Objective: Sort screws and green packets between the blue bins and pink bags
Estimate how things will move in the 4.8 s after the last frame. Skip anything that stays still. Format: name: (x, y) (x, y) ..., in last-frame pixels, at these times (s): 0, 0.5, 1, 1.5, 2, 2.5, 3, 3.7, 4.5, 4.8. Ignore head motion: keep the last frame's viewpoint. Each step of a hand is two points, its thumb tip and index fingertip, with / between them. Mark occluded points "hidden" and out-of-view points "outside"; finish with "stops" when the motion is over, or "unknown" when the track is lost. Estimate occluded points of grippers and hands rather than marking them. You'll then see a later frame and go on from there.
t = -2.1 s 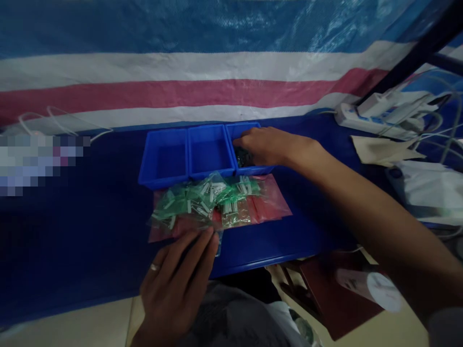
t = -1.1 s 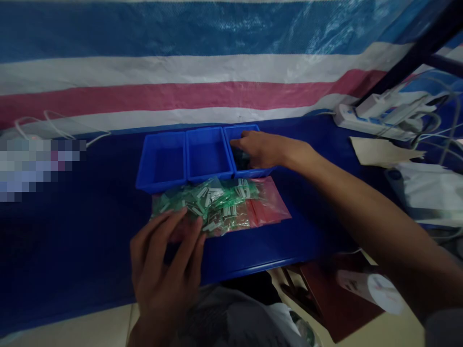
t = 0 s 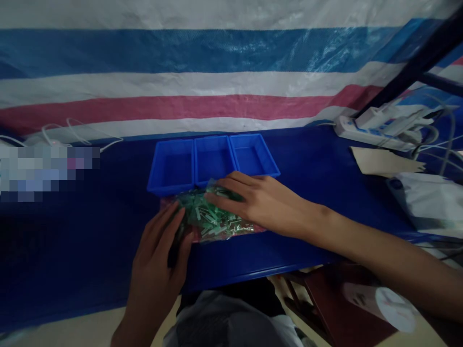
pile of green packets: (210, 212) (218, 210) (218, 208) (227, 206) (219, 209) (207, 212) (214, 211) stops
left hand: (188, 233)/(187, 209) (219, 225)/(228, 199) (195, 220)/(208, 204) (219, 221)/(226, 201) (199, 221)/(212, 200) (179, 234)/(174, 201) (166, 231)/(165, 213) (210, 187)/(209, 174) (187, 173)/(194, 166) (186, 169)/(192, 167)
right hand: (232, 199)/(207, 196) (248, 215)/(225, 202) (252, 212)/(230, 205) (260, 213)/(241, 205) (240, 193)/(225, 189) (234, 200)/(219, 183) (255, 156)/(244, 162) (233, 184)/(231, 180) (254, 173)/(250, 184) (265, 167)/(261, 183)

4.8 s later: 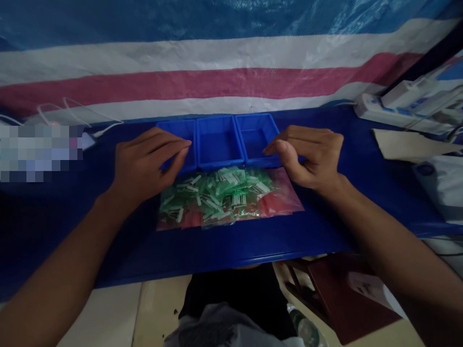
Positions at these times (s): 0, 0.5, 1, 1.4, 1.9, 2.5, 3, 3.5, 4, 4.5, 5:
left hand: (185, 149)/(191, 147) (184, 148)/(190, 148) (174, 155)/(185, 149) (174, 153)/(183, 147) (173, 152)/(182, 146) (179, 156)/(193, 153) (178, 157)/(192, 153) (177, 157)/(192, 153) (175, 156)/(190, 152) (181, 160)/(195, 156) (182, 162)/(194, 155)
right hand: (274, 144)/(268, 165) (266, 140)/(265, 163) (267, 155)/(263, 165) (255, 169)/(248, 163) (255, 161)/(245, 157) (254, 161)/(243, 161) (256, 154)/(248, 154) (252, 159)/(244, 160) (252, 164)/(242, 163) (241, 194)/(231, 192) (236, 187)/(221, 181)

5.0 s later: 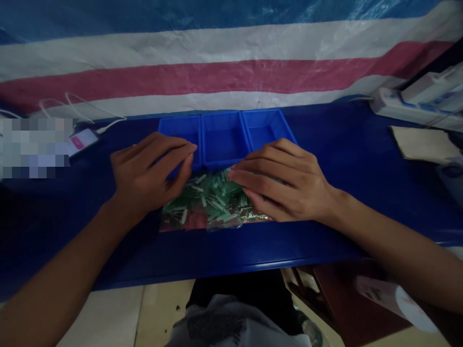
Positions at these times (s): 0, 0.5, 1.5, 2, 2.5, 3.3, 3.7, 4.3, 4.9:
green packet of white parts: hidden hidden (244, 148) (225, 187) (232, 183) (264, 144) (260, 150) (260, 150) hidden
left hand: (186, 159)/(199, 151) (191, 159)/(204, 153) (193, 166)/(223, 148) (214, 188)/(208, 176) unknown
right hand: (245, 186)/(229, 180) (247, 193)/(227, 183) (263, 153)/(253, 156) (234, 202)/(227, 180) (247, 172)/(240, 162) (268, 133)/(264, 130) (259, 149)/(259, 157) (247, 186)/(230, 177) (245, 173)/(242, 171)

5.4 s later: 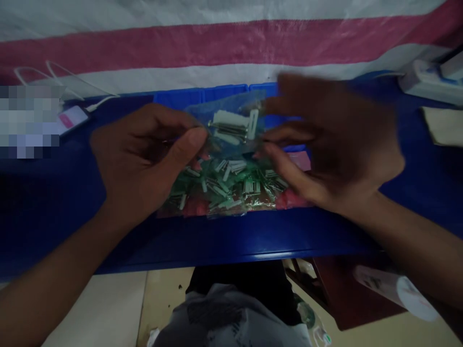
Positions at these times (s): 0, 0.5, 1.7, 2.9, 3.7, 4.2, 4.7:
green packet of white parts: (233, 125) (243, 146) (271, 116) (271, 116) hidden hidden hidden
green packet of white parts: hidden hidden hidden hidden (242, 135) (242, 135) (236, 151)
left hand: (212, 132)/(210, 136) (207, 154)/(229, 107) (188, 115)/(185, 95) (189, 121)/(201, 119) (216, 147)/(219, 138) (215, 150)/(233, 119) (225, 151)/(228, 125)

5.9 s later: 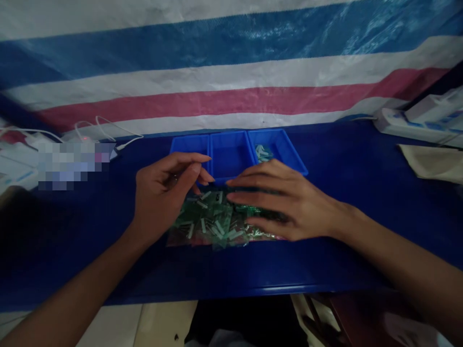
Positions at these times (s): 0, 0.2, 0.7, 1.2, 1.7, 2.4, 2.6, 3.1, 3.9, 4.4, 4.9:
green packet of white parts: hidden hidden (238, 194) (238, 191) (241, 200) (271, 156) (266, 157) (266, 157) (266, 157) hidden hidden
green packet of white parts: hidden hidden hidden hidden hidden hidden hidden hidden (251, 191) (247, 184) (236, 178)
left hand: (207, 161)/(211, 161) (207, 162)/(213, 160) (218, 192)/(240, 165) (231, 189)/(227, 164) (218, 190)/(235, 180) (211, 172)/(223, 167) (210, 172)/(222, 168) (208, 173)/(220, 170) (231, 204)/(254, 190) (217, 189)/(253, 169) (231, 191)/(227, 178)
right hand: (246, 221)/(227, 202) (231, 229)/(223, 230) (259, 180)/(258, 168) (264, 190)/(242, 183) (259, 185)/(247, 168) (283, 148)/(277, 140) (285, 155)/(273, 150) (269, 175)/(258, 162) (251, 202)/(250, 190) (258, 186)/(252, 178) (253, 197)/(235, 184)

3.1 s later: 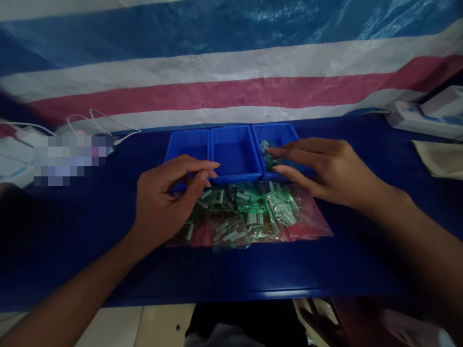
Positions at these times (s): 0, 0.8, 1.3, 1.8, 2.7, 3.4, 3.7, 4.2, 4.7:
green packet of white parts: hidden (256, 192) (251, 185) (239, 178) (273, 156) (273, 156) (273, 156) hidden hidden
green packet of white parts: hidden hidden hidden hidden hidden hidden hidden (258, 185) (240, 179)
left hand: (208, 172)/(222, 169) (234, 206)/(260, 192) (218, 190)/(261, 171) (234, 192)/(230, 178) (203, 163)/(201, 141) (210, 164)/(213, 156) (213, 167)/(221, 163) (228, 198)/(250, 176) (227, 182)/(223, 156)
right hand: (274, 174)/(262, 159) (256, 205)/(255, 191) (263, 188)/(257, 178) (257, 199)/(238, 186) (274, 165)/(271, 165) (263, 197)/(245, 196) (258, 199)/(244, 198) (275, 171)/(278, 165) (272, 194)/(245, 175)

